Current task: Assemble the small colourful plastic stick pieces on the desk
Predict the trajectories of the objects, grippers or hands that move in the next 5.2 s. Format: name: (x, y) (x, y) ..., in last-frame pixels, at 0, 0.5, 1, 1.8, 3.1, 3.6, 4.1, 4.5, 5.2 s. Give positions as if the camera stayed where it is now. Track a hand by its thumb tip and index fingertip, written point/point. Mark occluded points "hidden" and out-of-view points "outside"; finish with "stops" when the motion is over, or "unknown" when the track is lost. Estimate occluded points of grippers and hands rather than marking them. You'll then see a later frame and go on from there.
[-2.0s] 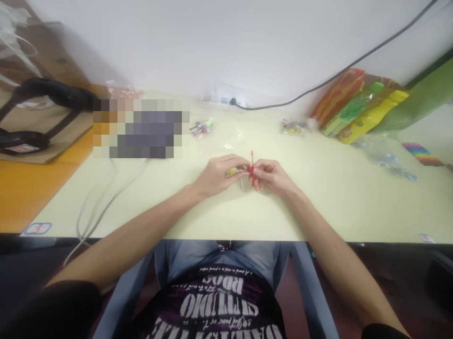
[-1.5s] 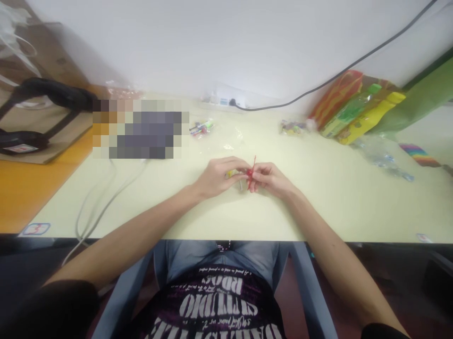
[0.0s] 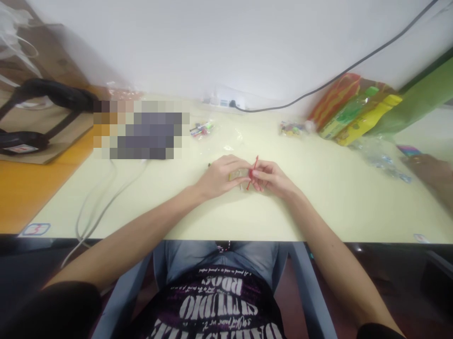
clear plastic bag: (227, 141) (227, 141) (227, 141) (227, 141) (239, 155) (237, 156) (235, 160) (232, 168) (217, 192)
left hand: (250, 180)/(253, 171) (246, 171)/(250, 161) (210, 148)/(211, 151) (203, 153)/(203, 143) (212, 153)/(213, 154) (212, 148)/(213, 137) (218, 152)/(217, 162) (212, 147)/(213, 156) (192, 173)/(190, 180)
right hand: (252, 173)/(253, 175) (256, 163)/(257, 169) (253, 171)/(257, 176) (251, 165)/(257, 177) (269, 154)/(256, 162) (258, 164)/(254, 167) (254, 164)/(256, 172) (252, 165)/(253, 174) (248, 191)/(250, 202)

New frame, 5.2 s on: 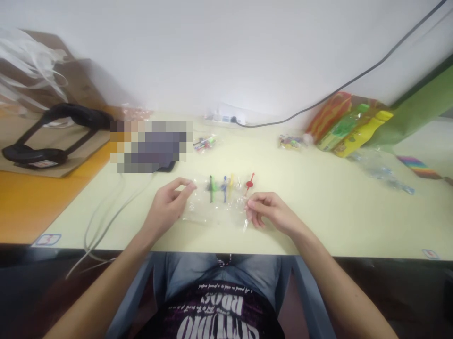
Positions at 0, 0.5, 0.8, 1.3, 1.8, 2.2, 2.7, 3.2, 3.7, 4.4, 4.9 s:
black plastic stick piece: (210, 187) (210, 187) (210, 187) (210, 187) (222, 182) (227, 163) (242, 216) (227, 219) (213, 222) (205, 224) (204, 228)
clear plastic bag: (218, 204) (212, 220) (213, 222) (218, 226) (217, 221) (216, 217) (214, 215) (212, 216) (213, 217) stops
left hand: (195, 186)/(193, 192) (210, 222)/(215, 212) (227, 238)/(223, 237) (225, 225)/(219, 226) (220, 216)/(217, 219) (224, 213)/(224, 215) (223, 214)/(224, 215) (224, 213)/(224, 214) (217, 246)/(224, 200) unknown
right hand: (247, 203)/(250, 214) (233, 216)/(236, 231) (230, 224)/(236, 235) (208, 192)/(207, 184) (219, 186)/(219, 186) (224, 169)/(227, 161) (246, 219)/(238, 217) (232, 215)/(223, 220) (224, 221)/(222, 227) (222, 224)/(210, 229) (213, 227)/(206, 232)

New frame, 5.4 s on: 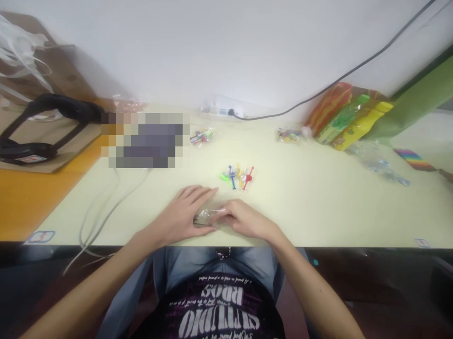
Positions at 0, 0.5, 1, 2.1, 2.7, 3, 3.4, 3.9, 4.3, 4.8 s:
green plastic stick piece: (225, 176) (225, 176) (224, 177) (245, 186) (247, 209) (256, 205) (261, 202) (227, 203) (207, 211) (198, 215)
left hand: (214, 228)/(218, 192) (213, 224)/(215, 189) (211, 223)/(211, 189) (210, 224)/(210, 182) stops
right hand: (225, 220)/(207, 229) (236, 185)/(233, 185) (232, 181)/(232, 183) (251, 196)/(245, 194) (257, 204)/(252, 210) (270, 202)/(263, 196) (272, 203)/(266, 205) (245, 200)/(235, 205) (226, 204)/(223, 209) (224, 210)/(219, 213)

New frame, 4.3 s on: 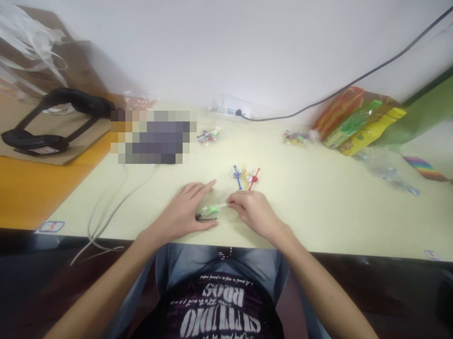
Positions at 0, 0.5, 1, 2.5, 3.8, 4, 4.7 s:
green plastic stick piece: (213, 209) (204, 213) stops
blue plastic stick piece: (236, 175) (236, 175) (237, 175) (230, 177) (260, 192) (262, 201) (247, 202)
right hand: (232, 204)/(228, 208) (230, 210)/(225, 212) (243, 182)/(246, 185) (241, 187)/(237, 184) (273, 192)/(269, 192) (273, 191)/(270, 194) (261, 196)/(262, 198)

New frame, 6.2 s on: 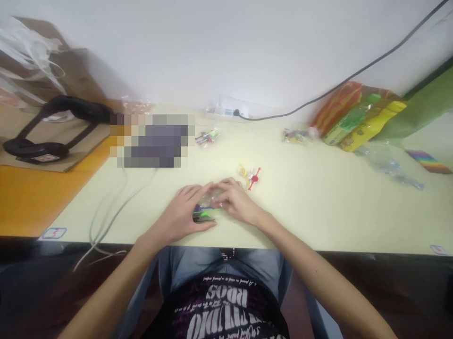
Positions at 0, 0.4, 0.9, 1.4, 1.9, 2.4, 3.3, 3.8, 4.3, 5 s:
yellow plastic stick piece: (244, 173) (244, 173) (244, 173) (237, 162) (255, 204) (229, 203) (222, 209) (215, 211) stops
right hand: (214, 205)/(206, 208) (231, 187)/(226, 189) (242, 174)/(246, 172) (232, 165)/(236, 166) (259, 210)/(254, 208) (239, 201)/(237, 202) (236, 204)/(234, 208) (230, 208)/(225, 214) (259, 174)/(265, 180) (253, 190)/(255, 199)

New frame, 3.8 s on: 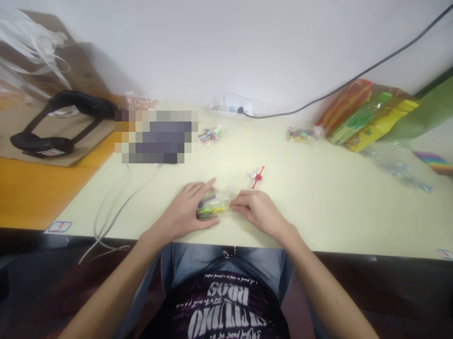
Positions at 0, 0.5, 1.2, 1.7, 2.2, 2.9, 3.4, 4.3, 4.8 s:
red plastic stick piece: (259, 177) (259, 177) (255, 175) (258, 170) (254, 201) (215, 202) (211, 204) stops
white plastic stick piece: (253, 174) (253, 174) (253, 174) (253, 174) (253, 174) (253, 174) (253, 174) (231, 201) (214, 197)
right hand: (233, 206)/(228, 212) (263, 173)/(269, 179) (257, 189)/(258, 197) (270, 180)/(266, 187) (270, 202)/(267, 206) (226, 205)/(219, 206) (253, 187)/(258, 187) (252, 202)/(249, 205) (223, 198)/(220, 200)

